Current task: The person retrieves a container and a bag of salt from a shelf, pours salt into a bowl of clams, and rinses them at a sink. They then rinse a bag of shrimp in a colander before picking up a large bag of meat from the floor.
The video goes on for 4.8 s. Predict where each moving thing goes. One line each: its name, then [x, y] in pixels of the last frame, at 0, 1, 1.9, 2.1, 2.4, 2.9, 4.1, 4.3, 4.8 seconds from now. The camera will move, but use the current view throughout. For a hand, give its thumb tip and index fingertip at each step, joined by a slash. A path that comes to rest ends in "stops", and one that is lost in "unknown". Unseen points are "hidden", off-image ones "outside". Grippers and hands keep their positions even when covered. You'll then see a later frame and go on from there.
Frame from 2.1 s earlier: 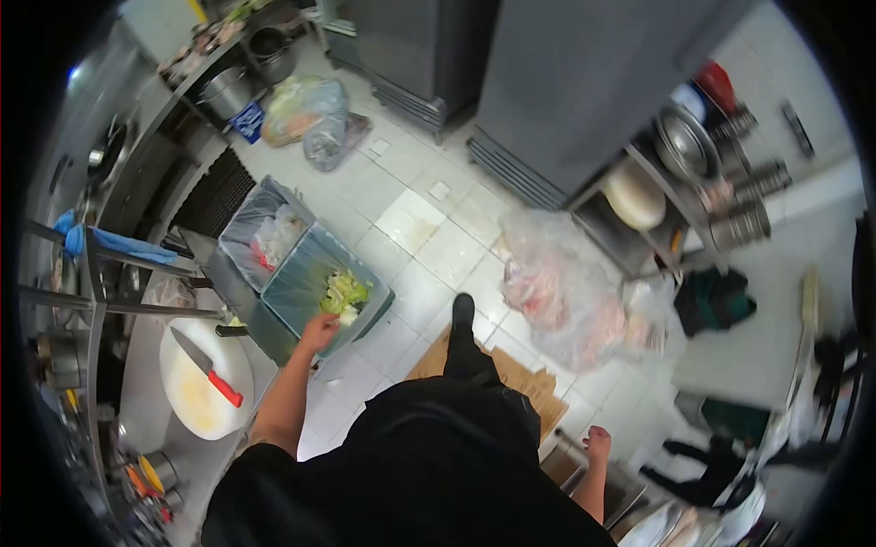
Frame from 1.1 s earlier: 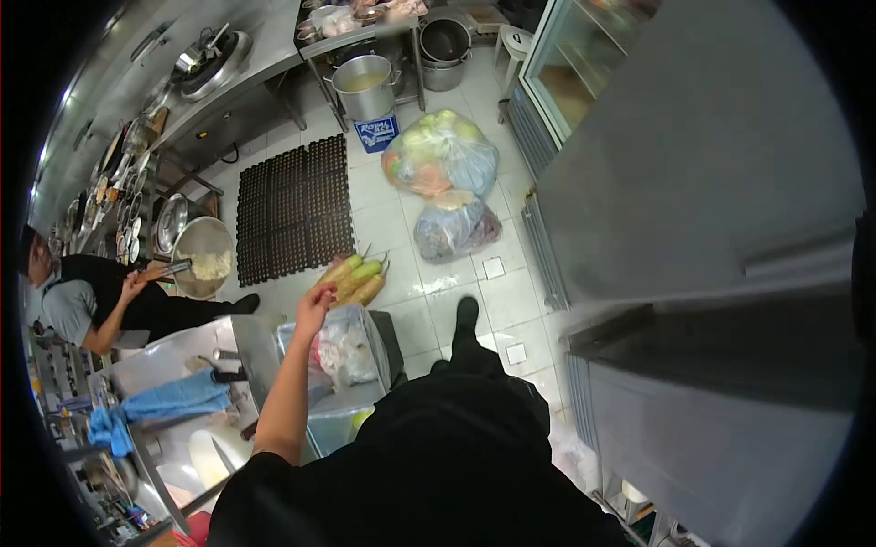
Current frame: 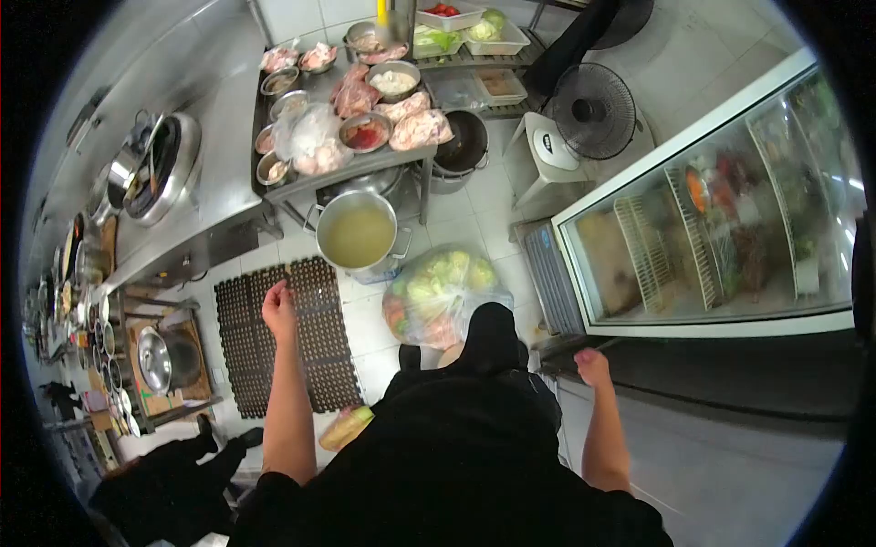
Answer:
red plastic container: hidden outside outside outside outside outside [488, 6] outside outside
clear plastic salt bag: hidden hidden outside outside outside outside [485, 2] outside outside
left hand: [285, 289]/[286, 283] [420, 233]/[414, 235] outside outside outside outside [481, 8]/[467, 9] outside/[463, 1] outside
right hand: [576, 356]/[577, 359] [545, 90]/[544, 93] outside outside outside outside [503, 2]/[493, 8] outside outside

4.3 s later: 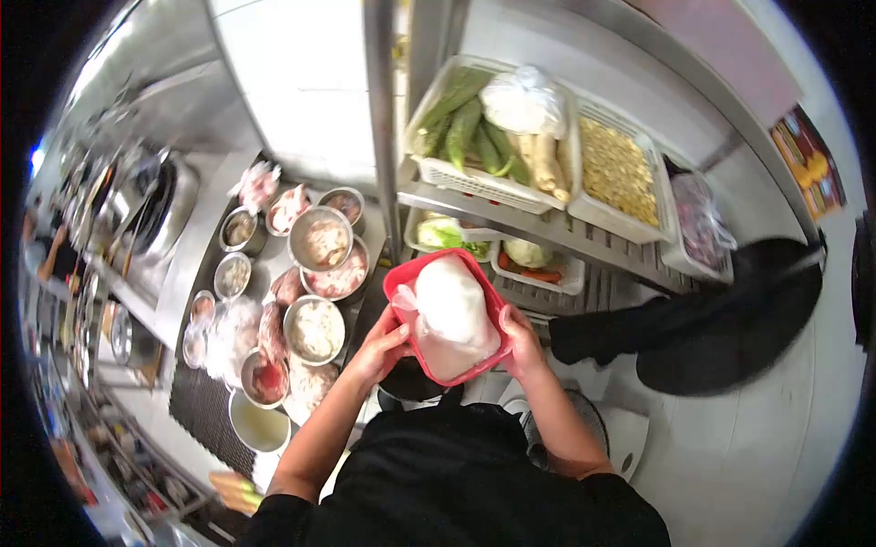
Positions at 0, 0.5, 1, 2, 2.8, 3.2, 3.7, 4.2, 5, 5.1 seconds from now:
red plastic container: [448, 317] [628, 232] [627, 171] [650, 174] stops
clear plastic salt bag: [450, 301] [641, 222] [633, 160] [656, 151] [651, 146] [650, 146] [652, 151] [643, 168] [641, 163] [633, 166]
left hand: [408, 327]/[412, 295] [517, 252]/[518, 193] [614, 153]/[627, 142] [659, 129]/[644, 126] [645, 156]/[643, 131] [638, 153]/[646, 133] [629, 156]/[651, 137] [618, 153]/[644, 160] [624, 143]/[648, 146] [617, 144]/[640, 149]
right hand: [505, 307]/[486, 297] [691, 241]/[667, 226] [657, 169]/[644, 172] [668, 154]/[665, 152] [650, 160]/[653, 147] [650, 164]/[655, 143] [654, 175]/[657, 144] [657, 187]/[650, 166] [649, 183]/[647, 155] [644, 188]/[641, 158]

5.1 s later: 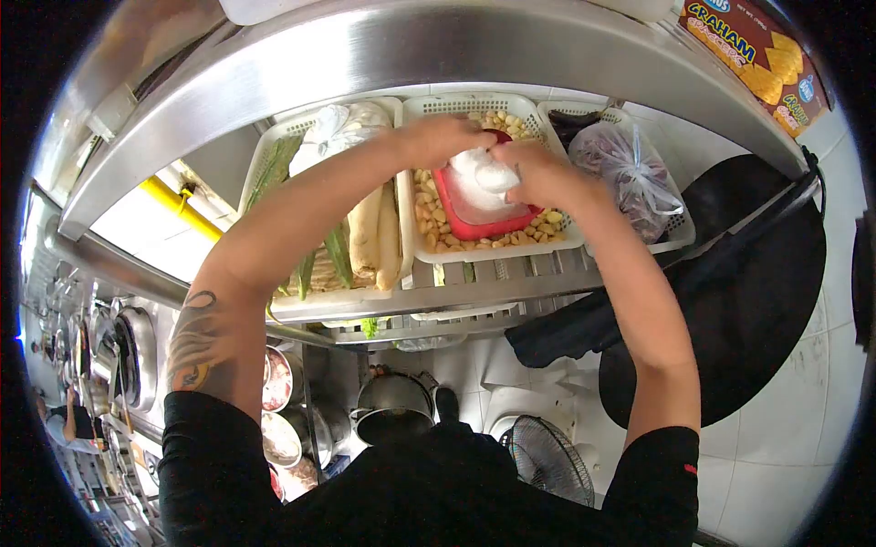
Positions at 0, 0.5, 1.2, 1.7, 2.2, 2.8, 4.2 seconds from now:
clear plastic salt bag: [483, 174] [483, 168] [482, 171] [485, 175] [478, 166] [482, 167] [477, 127]
left hand: [456, 151]/[488, 142] [459, 148]/[488, 136] [470, 132]/[480, 126] [489, 151]/[496, 130] [472, 131]/[480, 124] [466, 133]/[470, 123] [467, 131]/[478, 116]
right hand: [512, 194]/[493, 155] [509, 189]/[495, 158] [515, 161]/[511, 151] [513, 141]/[509, 134] [502, 190]/[496, 159] [518, 170]/[522, 169] [500, 135]/[499, 123]

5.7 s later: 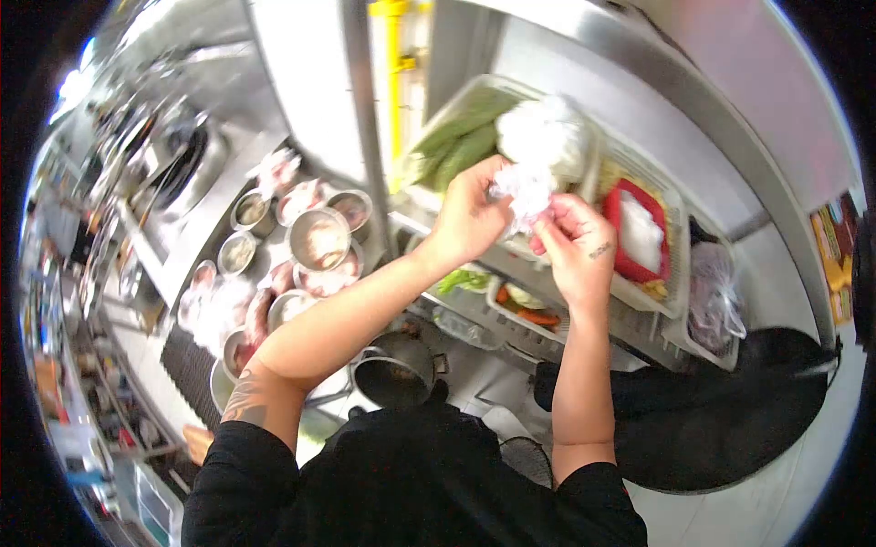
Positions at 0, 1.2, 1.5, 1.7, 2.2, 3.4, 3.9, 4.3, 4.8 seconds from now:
red plastic container: [637, 232] [637, 232] [637, 232] [637, 232] [637, 232] [644, 237] [650, 238] [675, 260] [802, 440]
left hand: [511, 205]/[523, 184] [138, 522]/[125, 528] [233, 505]/[225, 506] [260, 475]/[258, 472] [164, 335]/[162, 326] [625, 215]/[607, 219] [625, 211]/[609, 216] [643, 212]/[626, 220] [826, 346]/[802, 341]
right hand: [533, 218]/[534, 204] [200, 434]/[201, 428] [215, 395]/[218, 386] [279, 365]/[282, 348] [660, 293]/[657, 286] [665, 190]/[657, 197] [693, 203]/[682, 206] [712, 344]/[701, 346] [595, 432]/[587, 433]

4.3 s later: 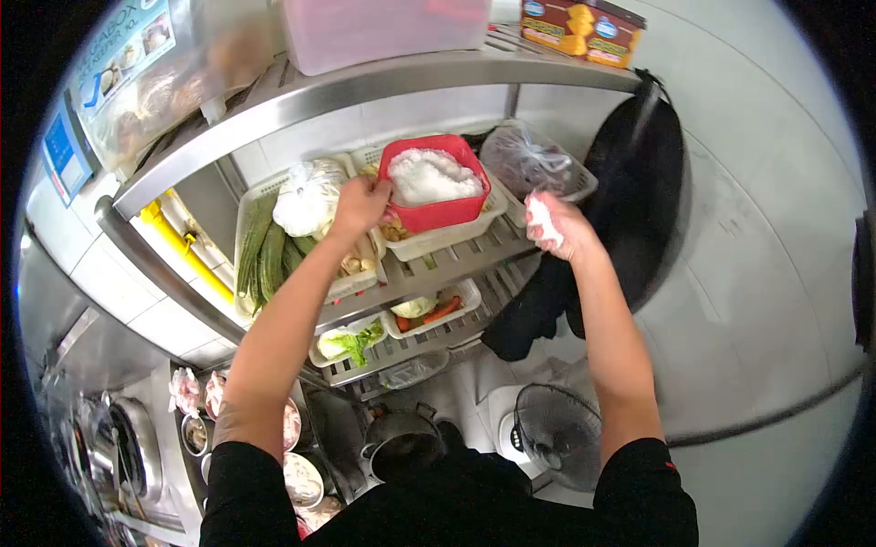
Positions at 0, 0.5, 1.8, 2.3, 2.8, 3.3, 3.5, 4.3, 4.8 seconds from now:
red plastic container: [434, 183] [616, 155] [592, 51] [593, 61] outside hidden hidden hidden hidden
left hand: [390, 181]/[388, 197] [535, 94]/[529, 117] outside/[525, 24] [576, 73]/[526, 50] outside outside outside outside outside
right hand: [534, 194]/[528, 205] [527, 335]/[522, 342] [511, 341]/[507, 355] [469, 360]/[470, 373] [376, 433]/[383, 441] [242, 505]/[253, 511] [230, 544]/outside unknown

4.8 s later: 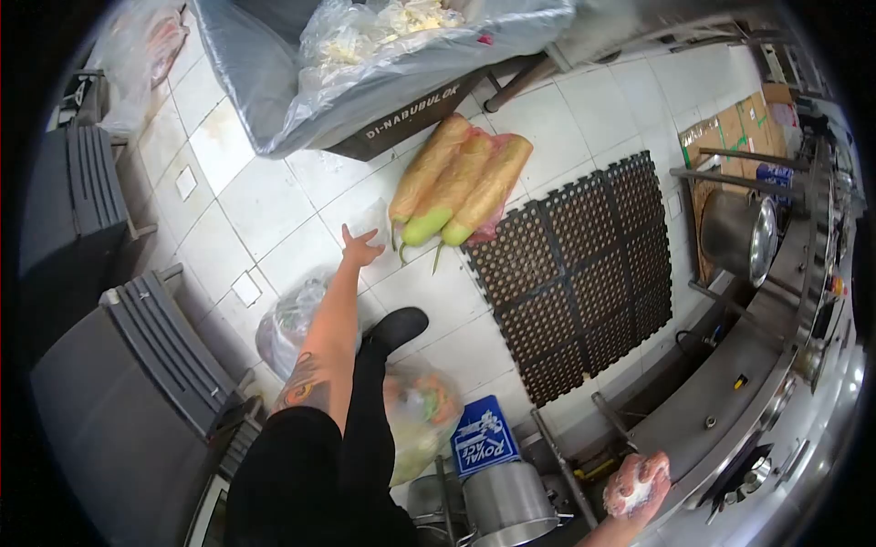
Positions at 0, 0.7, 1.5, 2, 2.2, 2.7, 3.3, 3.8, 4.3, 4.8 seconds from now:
clear plastic salt bag: [370, 222] [130, 151] hidden hidden hidden hidden hidden hidden hidden hidden
left hand: [385, 249]/[375, 232] [110, 262]/[112, 215] [196, 490]/[201, 487] [143, 451]/[154, 459] unknown

